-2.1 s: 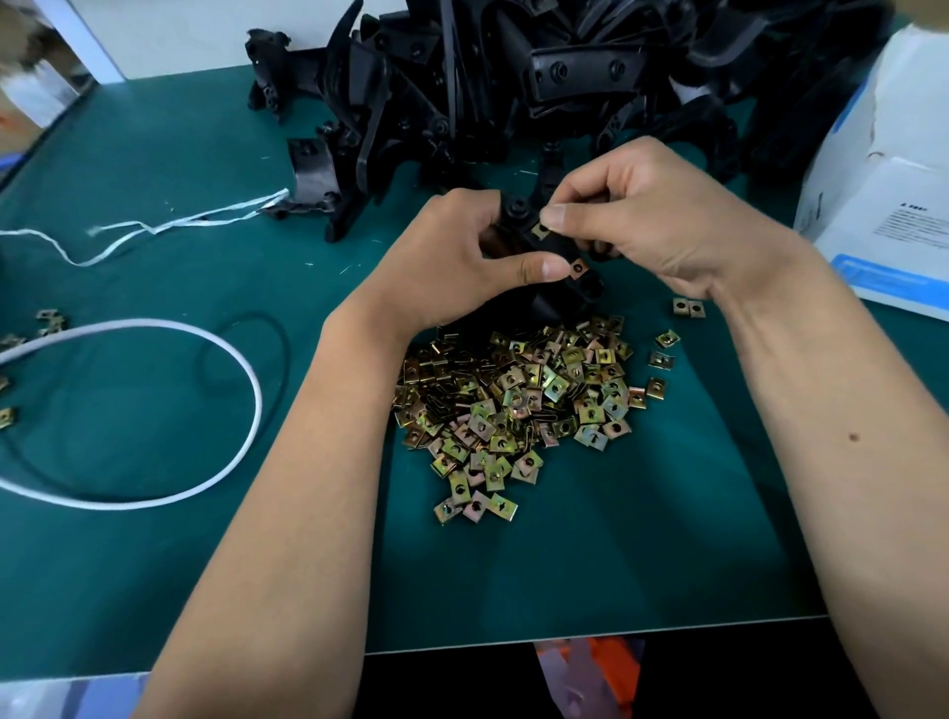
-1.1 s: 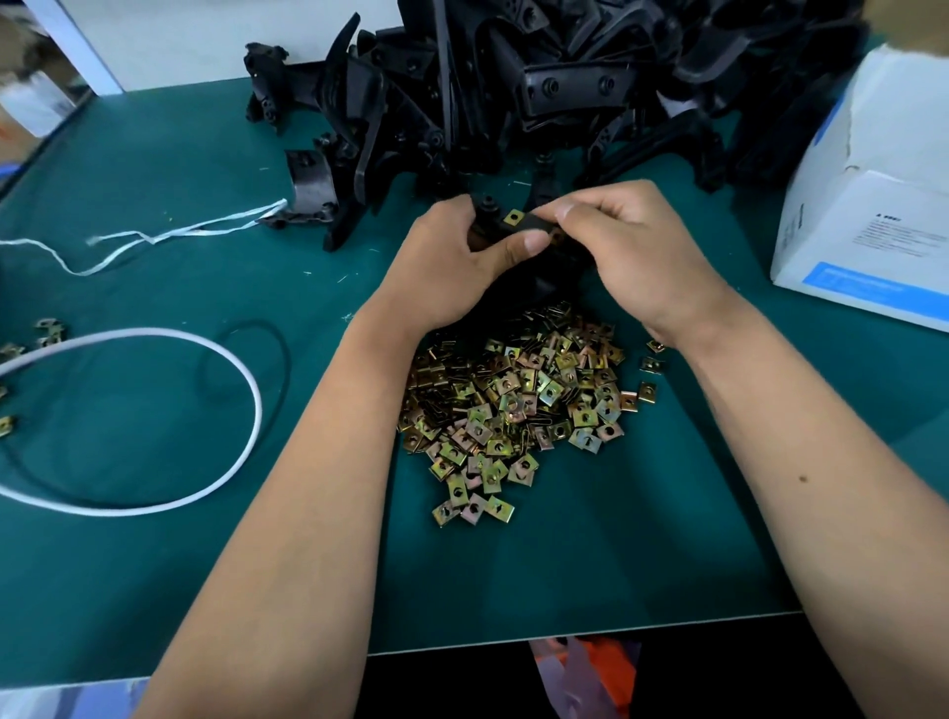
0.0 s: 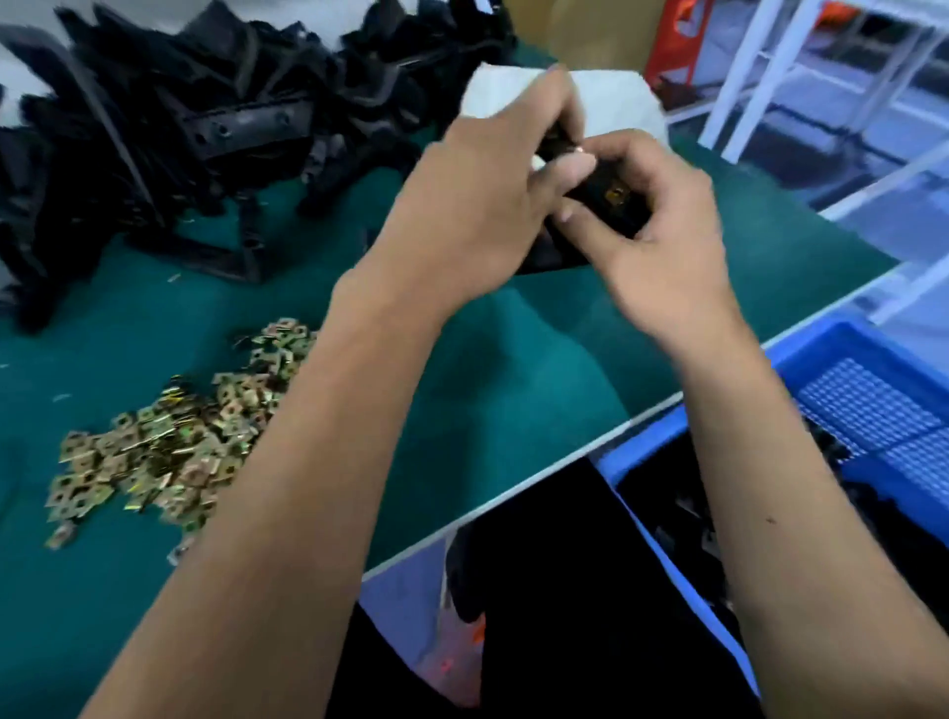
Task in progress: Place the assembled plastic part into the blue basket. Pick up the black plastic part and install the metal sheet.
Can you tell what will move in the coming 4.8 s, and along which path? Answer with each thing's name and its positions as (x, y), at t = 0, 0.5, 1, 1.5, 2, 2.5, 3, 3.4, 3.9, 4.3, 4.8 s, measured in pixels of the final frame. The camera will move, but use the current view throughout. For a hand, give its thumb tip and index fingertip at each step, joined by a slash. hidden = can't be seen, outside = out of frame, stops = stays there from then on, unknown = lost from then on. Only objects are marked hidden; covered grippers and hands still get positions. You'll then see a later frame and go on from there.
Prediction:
black plastic bracket: (593, 203) (822, 522) (826, 578) hidden hidden hidden hidden hidden hidden hidden hidden
black plastic bracket: (208, 255) (208, 255) (208, 255) (208, 255) (208, 255) (208, 255) (186, 262) (180, 257) (219, 264) (222, 254) (227, 256)
brass metal clip: hidden hidden hidden hidden hidden hidden hidden (254, 306) (251, 264) (235, 251) (239, 263)
left hand: (581, 155)/(563, 137) (779, 528)/(773, 503) (790, 600)/(778, 554) outside (339, 194)/(347, 171) (178, 248)/(163, 225) (191, 270)/(147, 230) (203, 279)/(92, 213) (240, 306)/(148, 222) (244, 299)/(142, 214) (248, 301)/(141, 212)
right hand: (559, 205)/(563, 169) (828, 507)/(842, 513) (863, 592)/(897, 597) (938, 343)/(922, 356) (386, 239)/(385, 244) (197, 257)/(184, 251) (245, 337)/(237, 318) (250, 322)/(243, 305) (247, 276)/(231, 274) (250, 260)/(232, 251) (247, 265)/(243, 255)

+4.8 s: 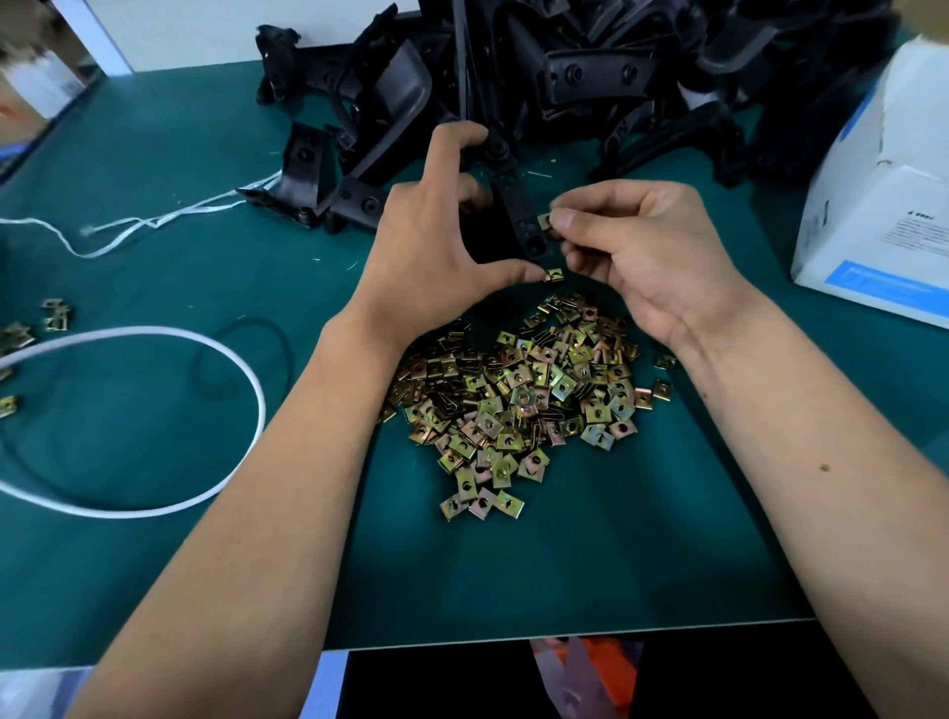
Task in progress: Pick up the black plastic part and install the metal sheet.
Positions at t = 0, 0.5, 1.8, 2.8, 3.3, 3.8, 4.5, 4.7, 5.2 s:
black plastic bracket: (510, 208) (513, 216) (495, 207) (483, 217) (474, 216) (482, 207) (525, 215) (527, 217) (539, 221)
brass metal clip: (546, 221) (544, 232) (516, 226) (486, 225) (476, 219) (513, 230) (544, 243) (544, 247) (552, 255)
brass metal clip: hidden hidden (562, 233) (526, 248) (544, 236) (561, 215) (555, 215) (556, 212) (565, 207)
left hand: (544, 265)/(476, 145) (550, 276)/(480, 159) (533, 266)/(460, 162) (522, 262)/(473, 105) (520, 264)/(491, 151) (526, 236)/(455, 122) (559, 265)/(511, 154) (558, 268)/(517, 154) (559, 277)/(536, 153)
right hand: (553, 226)/(553, 214) (549, 240)/(554, 204) (571, 232)/(571, 223) (533, 252)/(526, 240) (549, 225)/(541, 241) (569, 204)/(555, 229) (556, 201)/(547, 229) (558, 193)/(549, 221) (570, 194)/(559, 216)

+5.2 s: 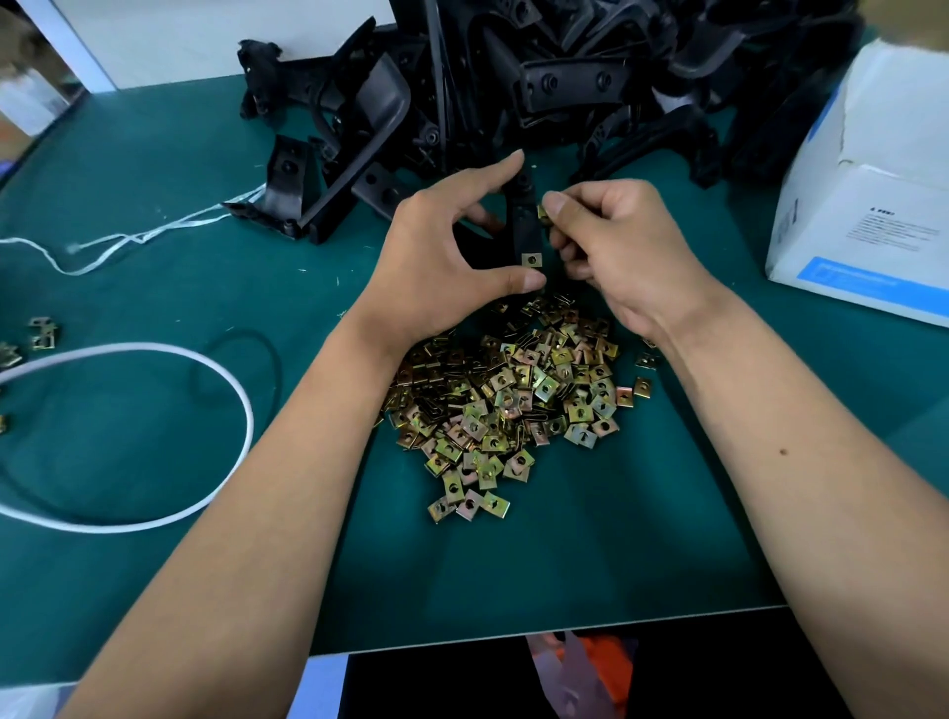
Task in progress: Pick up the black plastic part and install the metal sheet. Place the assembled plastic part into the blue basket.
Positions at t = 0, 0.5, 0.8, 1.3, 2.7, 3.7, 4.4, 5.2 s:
black plastic bracket: (522, 225) (527, 234) (529, 239) (526, 242) outside hidden hidden hidden
black plastic bracket: (375, 125) (375, 125) (375, 125) (375, 125) hidden hidden (369, 139) (395, 174)
left hand: (539, 281)/(513, 161) (544, 288)/(521, 157) (548, 290)/(528, 155) (548, 310)/(518, 165) outside outside (355, 218)/(338, 177) (330, 119)/(313, 157)
right hand: (547, 200)/(537, 221) (543, 203)/(540, 229) (538, 207)/(543, 235) (539, 219)/(542, 232) outside outside (385, 325)/(444, 288) (517, 298)/(513, 275)

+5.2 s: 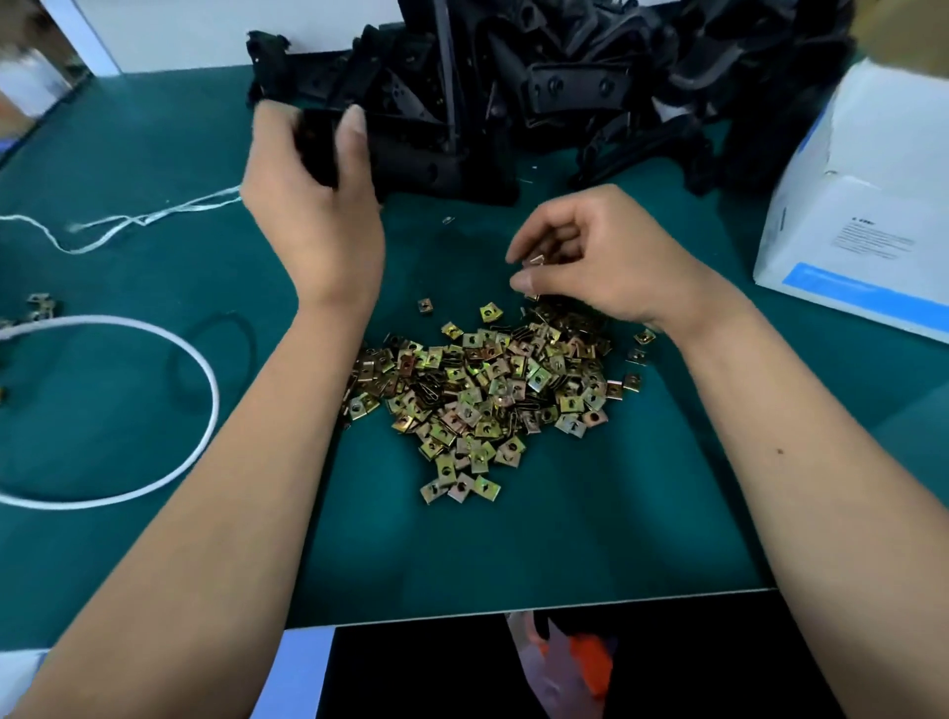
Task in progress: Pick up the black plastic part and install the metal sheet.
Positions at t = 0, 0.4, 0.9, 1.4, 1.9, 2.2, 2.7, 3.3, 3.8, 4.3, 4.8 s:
black plastic bracket: (403, 163) (414, 184) (482, 208) (440, 155) (470, 224) (485, 235) (489, 233) (487, 233) (478, 221) (274, 213) (407, 258)
brass metal clip: (534, 262) (532, 256) (525, 245) (526, 243) (540, 221) (546, 219) (526, 227) (513, 244) (512, 249) (333, 245) (427, 237)
left hand: (342, 107)/(324, 143) (395, 223)/(373, 182) (462, 245)/(467, 167) (415, 203)/(416, 154) (488, 244)/(454, 224) (472, 268)/(483, 193) (482, 195)/(464, 198) (479, 195)/(453, 205) (506, 220)/(467, 196) (325, 220)/(288, 160) (470, 244)/(442, 155)
right hand: (515, 292)/(512, 269) (530, 256)/(526, 247) (532, 255)/(523, 240) (533, 254)/(524, 227) (547, 222)/(539, 224) (552, 224)/(544, 223) (532, 229)/(530, 231) (523, 235)/(515, 240) (514, 241)/(511, 240) (338, 243)/(338, 247) (499, 184)/(484, 213)

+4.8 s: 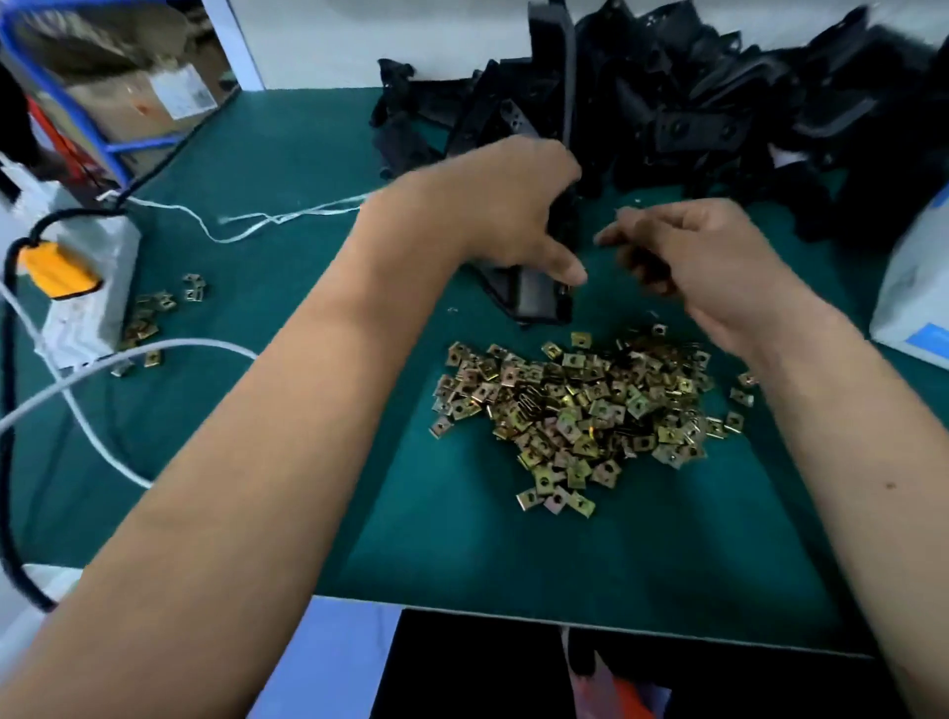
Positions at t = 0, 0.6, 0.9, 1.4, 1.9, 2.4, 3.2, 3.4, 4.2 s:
black plastic bracket: (534, 279) (595, 242) (597, 243) (609, 268) (615, 271) (624, 276) (632, 284) (634, 289) (624, 273)
brass metal clip: (545, 260) (626, 261) (621, 263) (624, 283) (628, 293) (635, 298) (639, 308) (642, 310) (645, 290)
brass metal clip: hidden hidden (655, 253) (645, 255) (645, 241) (644, 249) (649, 259) (647, 260) (629, 246)
left hand: (592, 271)/(570, 186) (632, 248)/(583, 187) (624, 268)/(580, 192) (603, 246)/(595, 191) (609, 249)/(606, 197) (619, 254)/(628, 218) (629, 264)/(633, 197) (637, 266)/(637, 197) (638, 260)/(612, 181)
right hand: (621, 218)/(603, 243) (667, 259)/(669, 240) (659, 254)/(657, 243) (648, 256)/(646, 249) (655, 252)/(646, 233) (654, 238)/(642, 257) (648, 245)/(646, 263) (645, 245)/(642, 267) (649, 231)/(631, 260)

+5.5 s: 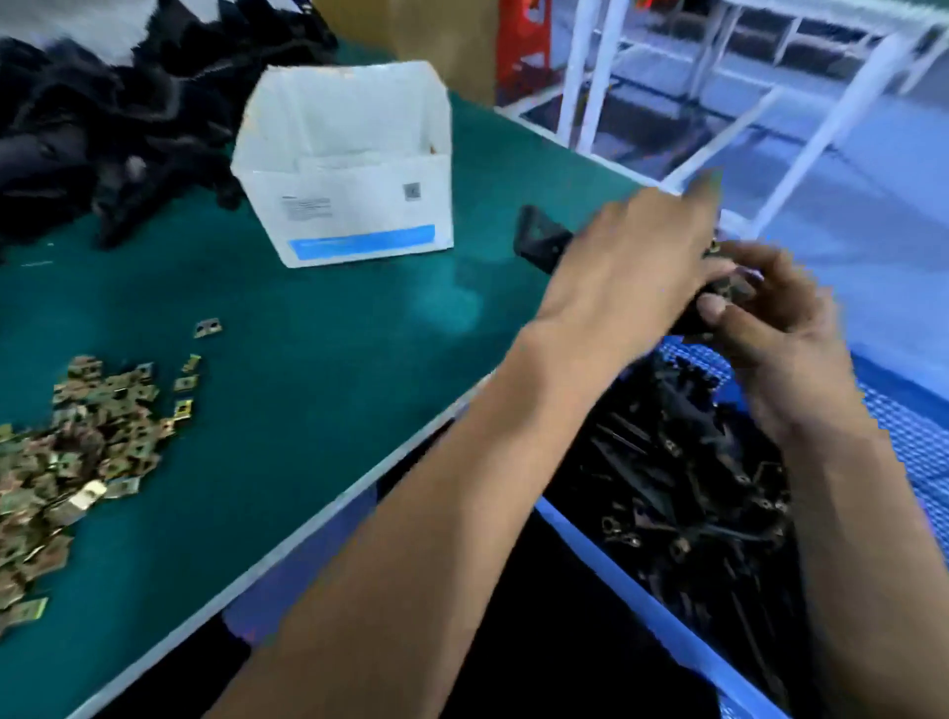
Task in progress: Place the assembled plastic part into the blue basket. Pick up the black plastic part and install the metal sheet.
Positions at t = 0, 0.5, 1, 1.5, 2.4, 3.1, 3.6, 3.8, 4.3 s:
black plastic bracket: (623, 279) (689, 408) hidden hidden hidden hidden hidden hidden hidden
black plastic bracket: outside outside outside outside (117, 358) (19, 285) (74, 324) (83, 324) (96, 323)
brass metal clip: hidden hidden hidden (51, 397) (25, 333) (7, 306) outside outside (4, 333)
left hand: (719, 255)/(695, 176) (657, 430)/(656, 374) (345, 190)/(343, 141) outside outside outside (7, 370)/outside (15, 369)/outside (34, 367)/outside
right hand: (697, 296)/(708, 255) (718, 432)/(727, 427) (409, 247)/(390, 249) (47, 415)/(65, 387) (33, 337)/(7, 328) (29, 313)/outside outside outside (2, 324)/outside

